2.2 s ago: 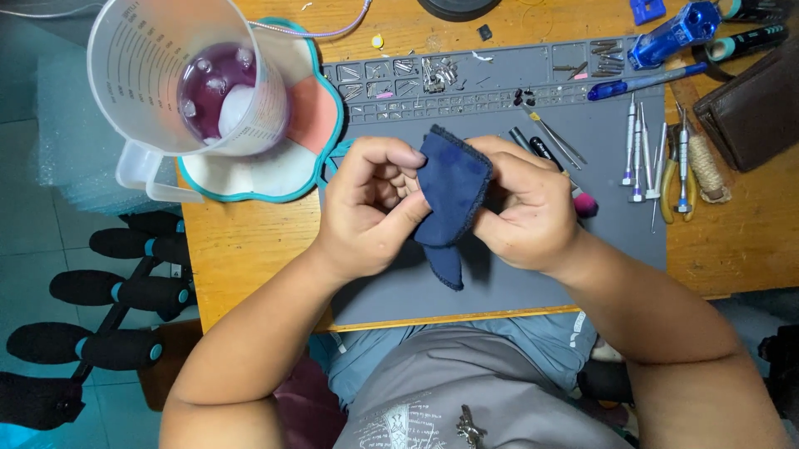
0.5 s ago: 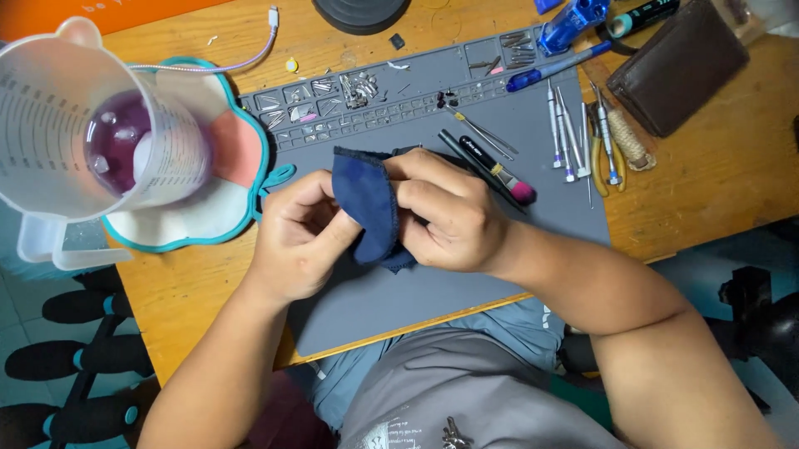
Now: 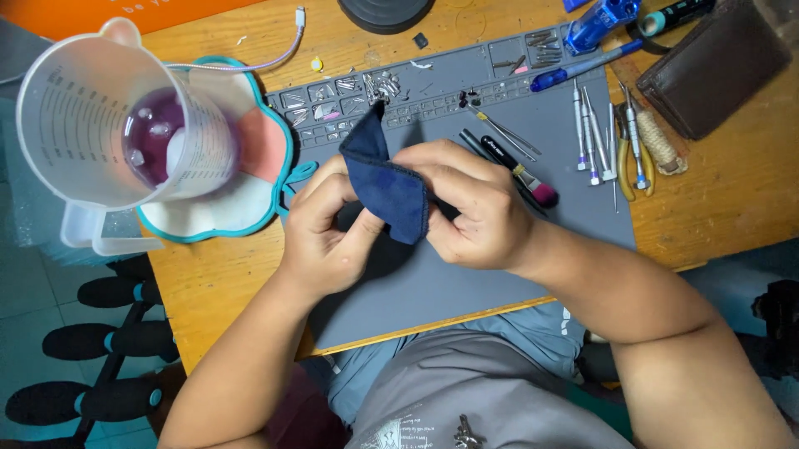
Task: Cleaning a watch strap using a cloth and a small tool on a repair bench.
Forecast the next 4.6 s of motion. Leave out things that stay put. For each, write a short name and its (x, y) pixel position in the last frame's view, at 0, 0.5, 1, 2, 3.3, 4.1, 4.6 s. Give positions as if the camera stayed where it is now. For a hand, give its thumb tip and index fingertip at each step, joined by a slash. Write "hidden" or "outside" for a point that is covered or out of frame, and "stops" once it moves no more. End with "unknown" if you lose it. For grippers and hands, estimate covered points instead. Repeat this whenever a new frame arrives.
navy blue cloth: (385, 185) (367, 179) (382, 188) (380, 190) (381, 180) (385, 183) (394, 187)
small metal watch part: hidden (413, 177) (390, 199) (389, 194) hidden hidden hidden
left hand: (391, 193)/(387, 201) (367, 205)/(363, 210) (372, 218)/(381, 212) (379, 211)/(381, 214) (379, 223)/(381, 213) (364, 221)/(372, 207) (376, 214)/(380, 206)
right hand: (411, 182)/(393, 173) (463, 188)/(439, 174) (404, 202)/(398, 196) (403, 196)/(401, 191) (411, 204)/(406, 181) (407, 198)/(396, 175) (407, 198)/(409, 190)

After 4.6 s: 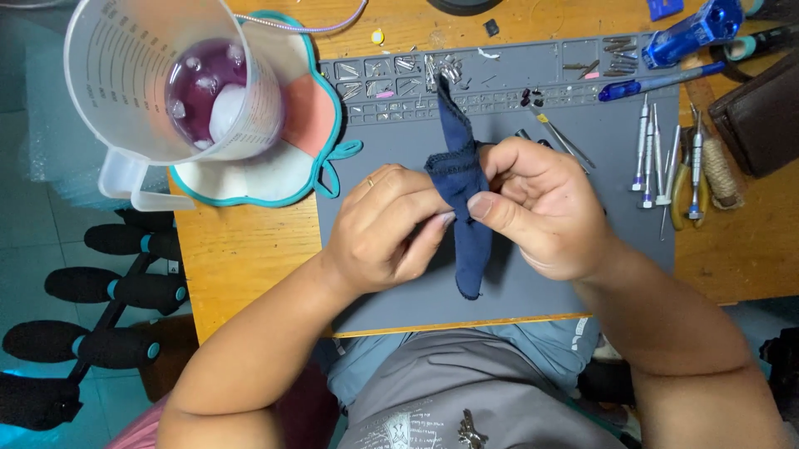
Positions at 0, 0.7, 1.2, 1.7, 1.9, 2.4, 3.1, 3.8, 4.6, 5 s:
navy blue cloth: (463, 187) (455, 181) (446, 179) (436, 184) (451, 204) (444, 201) (451, 198) (462, 195) (464, 198) (465, 210)
left hand: (443, 214)/(447, 205) (445, 203)/(439, 200) (446, 198)/(440, 186) (440, 213)/(421, 211) (439, 206)/(431, 206) (433, 194)/(422, 214) (441, 201)/(433, 207) (459, 207)/(452, 212) (452, 211)/(453, 213) (455, 221)/(449, 217)
right hand: (473, 201)/(475, 192) (473, 196)/(471, 181) (467, 196)/(469, 181) (451, 219)/(454, 184) (453, 210)/(462, 217) (452, 208)/(456, 217) (459, 196)/(460, 203) (471, 202)/(469, 197) (471, 197)/(467, 213) (471, 215)/(477, 222)

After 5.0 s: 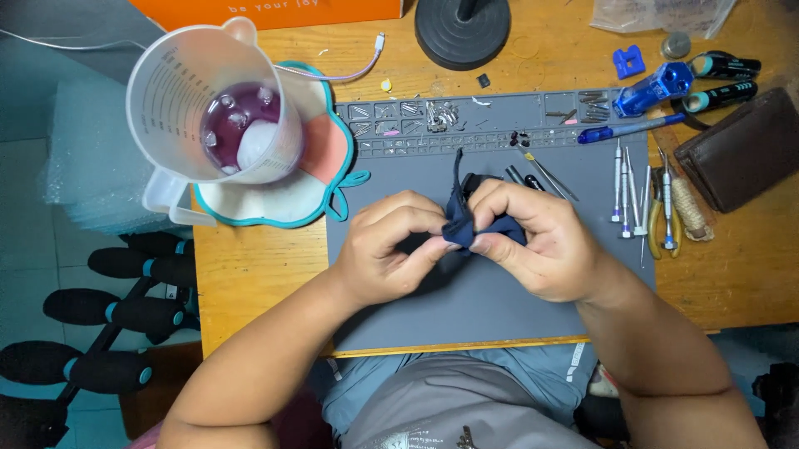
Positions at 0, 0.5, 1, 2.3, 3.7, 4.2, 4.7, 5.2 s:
navy blue cloth: (463, 223) (459, 222) (456, 224) (450, 203) (463, 216) (460, 215) (464, 202) (463, 203)
left hand: (455, 233)/(449, 230) (455, 244)/(452, 225) (452, 240)/(445, 237) (420, 210)/(422, 213) (446, 223)/(446, 208) (435, 226)/(445, 208) (434, 221)/(443, 201) (434, 215)/(440, 199)
right hand: (469, 227)/(474, 235) (460, 236)/(464, 241) (466, 235)/(474, 241) (474, 226)/(461, 236) (479, 231)/(471, 204) (478, 216)/(473, 204) (468, 217)/(465, 229) (467, 213)/(469, 224)

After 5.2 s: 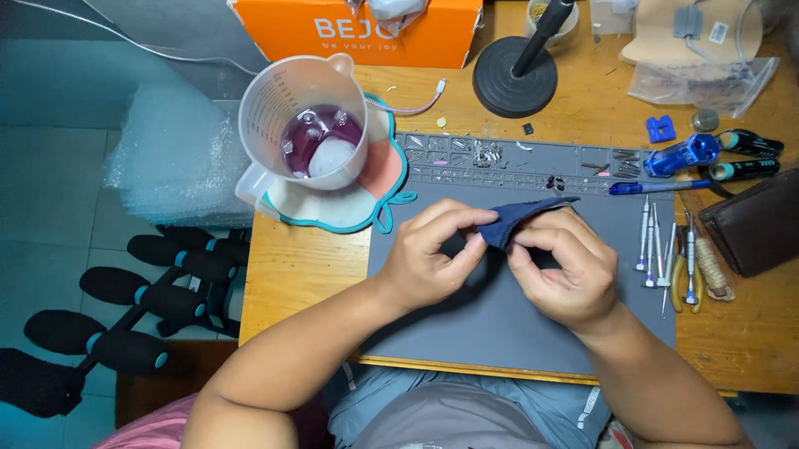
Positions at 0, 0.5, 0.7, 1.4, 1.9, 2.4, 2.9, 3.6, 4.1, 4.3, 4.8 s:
navy blue cloth: (512, 221) (511, 222) (510, 222) (515, 216) (518, 208) (507, 220) (505, 219) (510, 241) (504, 237) (502, 229) (498, 234)
left hand: (483, 229)/(493, 214) (482, 229)/(493, 211) (482, 230)/(494, 213) (484, 237)/(496, 217) (486, 237)/(501, 219) (486, 229)/(491, 222) (484, 232)/(490, 218) (496, 244)/(504, 231) (492, 243)/(503, 231) (490, 240)/(500, 227) (485, 239)/(491, 237)
right hand: (514, 230)/(516, 240) (523, 238)/(521, 225) (512, 242)/(514, 218) (519, 244)/(531, 227) (522, 241)/(529, 223) (522, 231)/(526, 237) (507, 232)/(507, 231) (511, 249)/(514, 247) (508, 247)/(508, 245) (510, 246)/(509, 246) (503, 250)/(504, 246)

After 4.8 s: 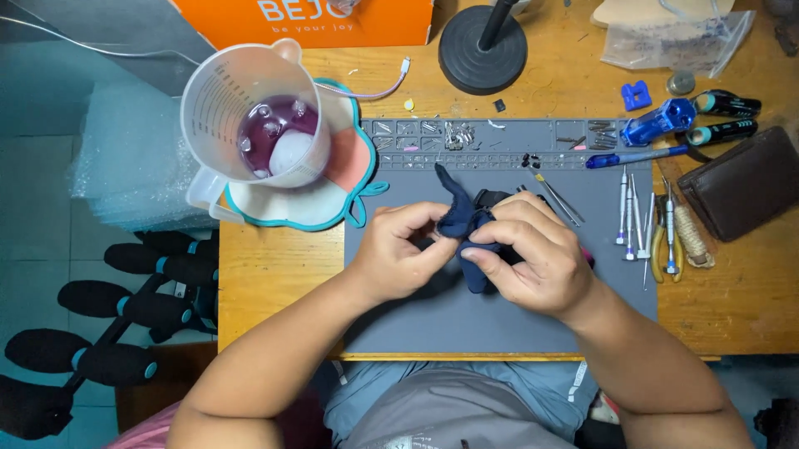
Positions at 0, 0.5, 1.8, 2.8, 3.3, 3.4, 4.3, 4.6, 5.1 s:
navy blue cloth: (466, 224) (463, 237) (466, 214) (449, 208) (460, 207) (458, 209) (449, 230) (446, 223) (438, 218)
left hand: (455, 230)/(460, 228) (456, 228)/(459, 233) (466, 229)/(458, 231) (462, 248)/(458, 249) (445, 221)/(447, 233) (445, 220)/(446, 234) (453, 240)/(435, 258) (446, 234)/(437, 252) (444, 233)/(435, 246)
right hand: (470, 242)/(471, 238) (478, 241)/(479, 241) (488, 236)/(484, 230) (494, 231)/(487, 221) (467, 235)/(463, 233) (470, 235)/(465, 233) (467, 258)/(477, 252) (465, 258)/(474, 243) (476, 247)/(471, 233)

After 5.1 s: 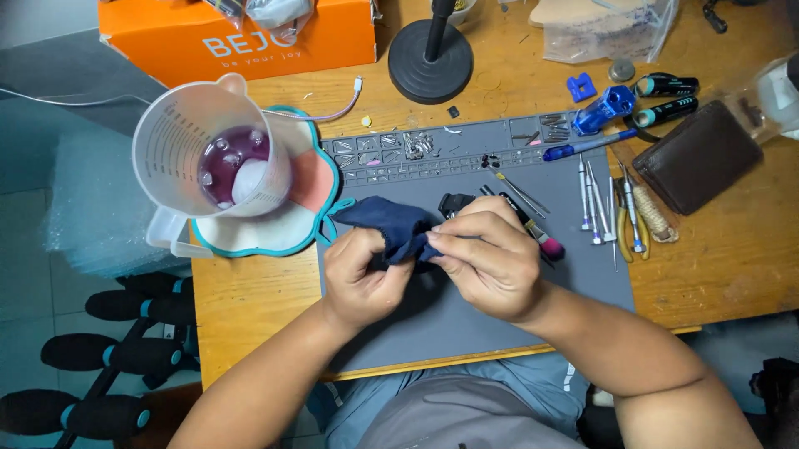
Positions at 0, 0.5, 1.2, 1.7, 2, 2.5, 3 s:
navy blue cloth: (395, 227) (395, 233) (402, 211) (410, 216) (429, 219) (431, 218) (454, 233)
small metal watch part: (429, 234) (426, 236) (434, 210) (437, 206) (445, 212) (451, 206) hidden
left hand: (405, 240)/(397, 255) (406, 249)/(406, 247) (414, 236)/(412, 238) (431, 251)/(420, 251) (435, 272)/(434, 263) (394, 244)/(362, 190) (406, 266)/(421, 271)
right hand: (432, 251)/(425, 238) (429, 251)/(423, 244) (439, 226)/(437, 219) (453, 218)/(451, 214) (454, 211)/(447, 208) (458, 218)/(464, 213) (476, 219)/(476, 211)

